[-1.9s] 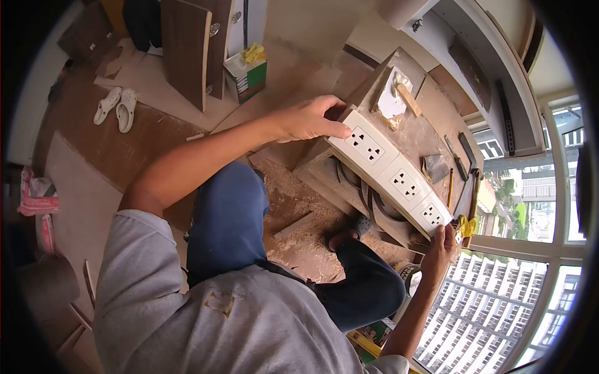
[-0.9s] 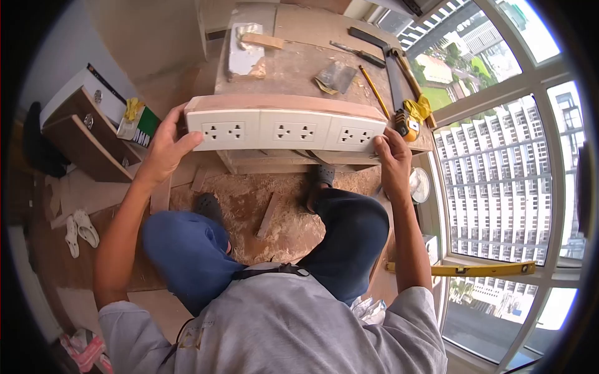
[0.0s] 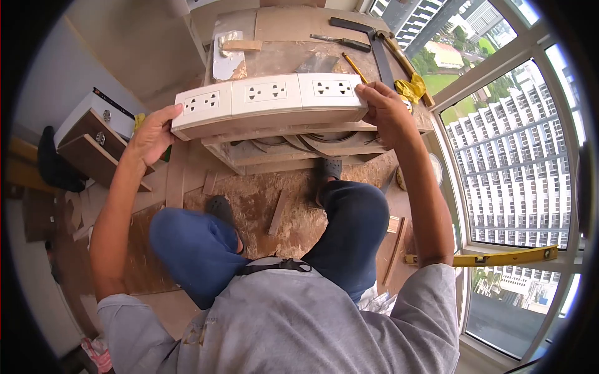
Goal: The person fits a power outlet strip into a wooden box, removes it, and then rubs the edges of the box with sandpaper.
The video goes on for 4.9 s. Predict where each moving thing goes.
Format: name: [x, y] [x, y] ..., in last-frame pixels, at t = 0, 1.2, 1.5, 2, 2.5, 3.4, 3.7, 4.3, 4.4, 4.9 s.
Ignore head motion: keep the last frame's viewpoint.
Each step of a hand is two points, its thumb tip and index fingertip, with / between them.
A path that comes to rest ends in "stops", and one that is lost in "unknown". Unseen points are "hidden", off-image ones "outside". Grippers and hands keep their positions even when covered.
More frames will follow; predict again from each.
long wooden box: [270, 114] [229, 151] [264, 109] [271, 100] [275, 105] stops
white power outlet plate: [202, 103] [139, 174] [185, 121] [210, 101] [214, 102] [219, 101] [219, 101] [220, 100] [218, 99] [252, 75]
white power outlet plate: [266, 93] [212, 156] [255, 106] [268, 92] stops
white power outlet plate: [330, 90] [306, 121] [338, 92] [331, 86] [331, 86] [326, 88] stops
left hand: [178, 101]/[192, 103] [118, 173]/[137, 161] [164, 115]/[173, 109] [192, 98]/[199, 98] [185, 98]/[168, 83] [215, 121]/[215, 83] [210, 120]/[214, 83] [210, 117]/[212, 83] [210, 114]/[211, 81] [245, 88]/[245, 60]
right hand: [359, 83]/[356, 88] [340, 120]/[331, 115] [360, 89]/[352, 84] [350, 82]/[347, 82] [355, 81]/[361, 80] [323, 101]/[326, 70] [323, 103]/[322, 73] [326, 101]/[318, 76] stops

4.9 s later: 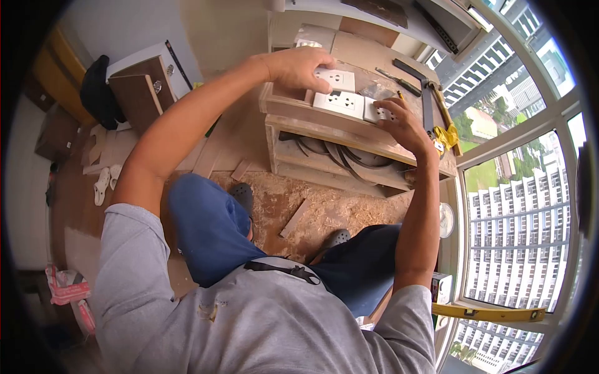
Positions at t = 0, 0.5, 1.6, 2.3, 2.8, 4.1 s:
white power outlet plate: [334, 79] [347, 97] [352, 100] [365, 40] [345, 49] [342, 46]
white power outlet plate: [340, 102] [353, 114] [353, 114] [353, 58] stops
white power outlet plate: [380, 111] [380, 114] [378, 65] [373, 73] stops
dark sandpaper piece: [376, 91] [376, 91] [376, 91] [376, 91] [381, 95] [399, 163]
left hand: [327, 86]/[330, 67] [336, 116]/[352, 86] [337, 108]/[352, 88] [370, 49]/[357, 42] [369, 45]/[354, 36] [367, 126]/[362, 120]
right hand: [381, 122]/[377, 101] [379, 125]/[377, 103] [378, 64]/[383, 60] [390, 89]/[378, 83] [389, 97]/[388, 87] [402, 164]/[400, 150]

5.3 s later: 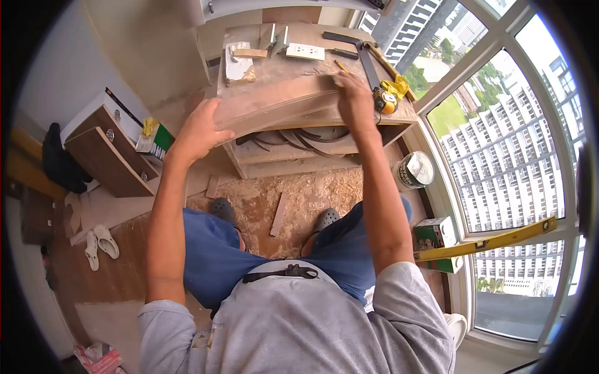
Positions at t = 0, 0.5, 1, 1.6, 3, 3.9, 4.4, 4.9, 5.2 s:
long wooden box: [279, 103] [277, 105] [272, 106] [274, 104] [262, 101] [267, 97] [264, 96] [270, 95] [261, 96]
dark sandpaper piece: [339, 82] [196, 129] [170, 150] [181, 128] [218, 111] [178, 117] [182, 111] [186, 117] [187, 122]
left hand: [230, 132]/[221, 97] [229, 135]/[210, 107] [228, 136]/[218, 118] [228, 132]/[217, 114] [235, 130]/[221, 108] [232, 124]/[229, 107] [232, 120]/[228, 107] [240, 122]/[225, 103] [235, 124]/[221, 104]
right hand: [328, 85]/[322, 75] [226, 126]/[212, 111] [202, 140]/[188, 127] [221, 125]/[211, 109] [249, 116]/[237, 97] [215, 119]/[205, 101] [215, 119]/[210, 103] [230, 110]/[214, 94] [223, 119]/[210, 107]

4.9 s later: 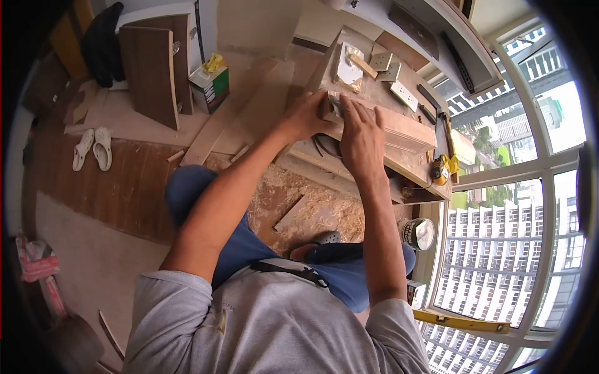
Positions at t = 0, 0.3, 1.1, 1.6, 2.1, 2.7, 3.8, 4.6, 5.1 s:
long wooden box: [386, 125] [382, 123] [377, 119] [383, 119] [384, 126] [384, 126] [379, 122] [381, 120] [370, 112]
dark sandpaper piece: [335, 103] [331, 105] [334, 111] [375, 125] [365, 135] [374, 170] [331, 97] [336, 102] [387, 114]
left hand: [337, 125]/[331, 98] [333, 125]/[329, 97] [332, 117]/[327, 101] [342, 124]/[326, 80] [370, 137]/[372, 123] [354, 167]/[354, 163] [331, 120]/[325, 101] [335, 125]/[327, 95] [341, 125]/[326, 91]
right hand: [352, 116]/[347, 92] [339, 118]/[333, 99] [335, 120]/[336, 100] [394, 104]/[387, 103] [384, 126]/[376, 126] [371, 169]/[378, 164] [336, 118]/[336, 93] [341, 125]/[342, 101] [375, 129]/[378, 108]

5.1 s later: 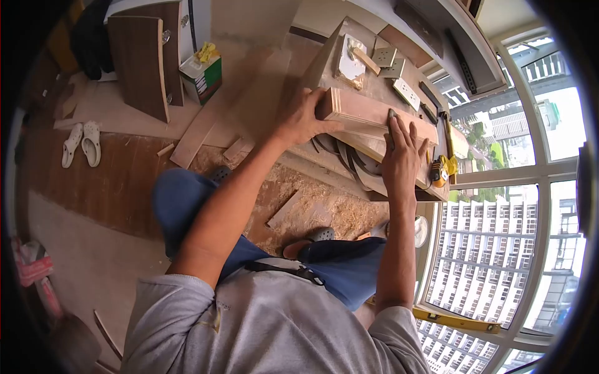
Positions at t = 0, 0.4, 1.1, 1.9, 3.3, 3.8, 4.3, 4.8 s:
long wooden box: [378, 116] [379, 116] [385, 124] [388, 122] [383, 117] [389, 123] [394, 126] [411, 130]
dark sandpaper piece: [392, 116] [396, 117] [335, 96] [333, 94] [387, 112] [343, 92] [422, 132] [409, 132]
left hand: [342, 125]/[328, 87] [341, 123]/[325, 88] [340, 126]/[326, 89] [342, 126]/[328, 89] [343, 124]/[328, 92] [339, 124]/[327, 91] [370, 130]/[363, 76] [388, 135]/[384, 104]
right hand: [379, 131]/[383, 109] [379, 130]/[383, 107] [346, 122]/[347, 96] [347, 120]/[345, 93] [381, 130]/[382, 107] [358, 122]/[357, 94] [416, 139]/[423, 125] [411, 139]/[415, 129]

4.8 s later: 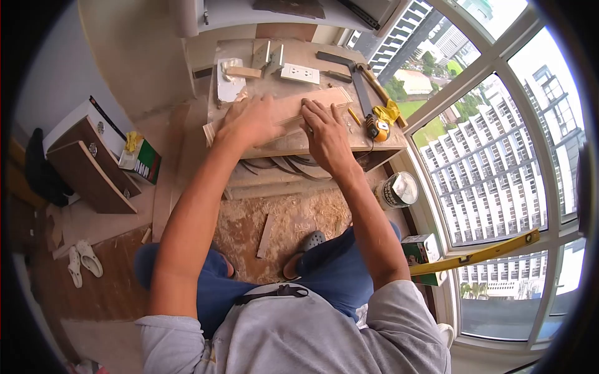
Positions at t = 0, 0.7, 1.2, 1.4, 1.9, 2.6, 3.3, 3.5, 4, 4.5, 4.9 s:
dark sandpaper piece: [304, 112] [308, 105] [328, 97] [342, 99] [321, 108] [340, 99] [313, 103] [331, 94] [335, 94] [313, 111] [345, 100]
right hand: [311, 118]/[310, 105] [317, 103]/[314, 99] [333, 105]/[329, 100] [341, 104]/[338, 95] [328, 110]/[327, 99] [337, 103]/[333, 97] [325, 100]/[320, 97] [334, 97]/[327, 95] [332, 98]/[328, 96] [327, 108]/[323, 103] [339, 106]/[334, 101]

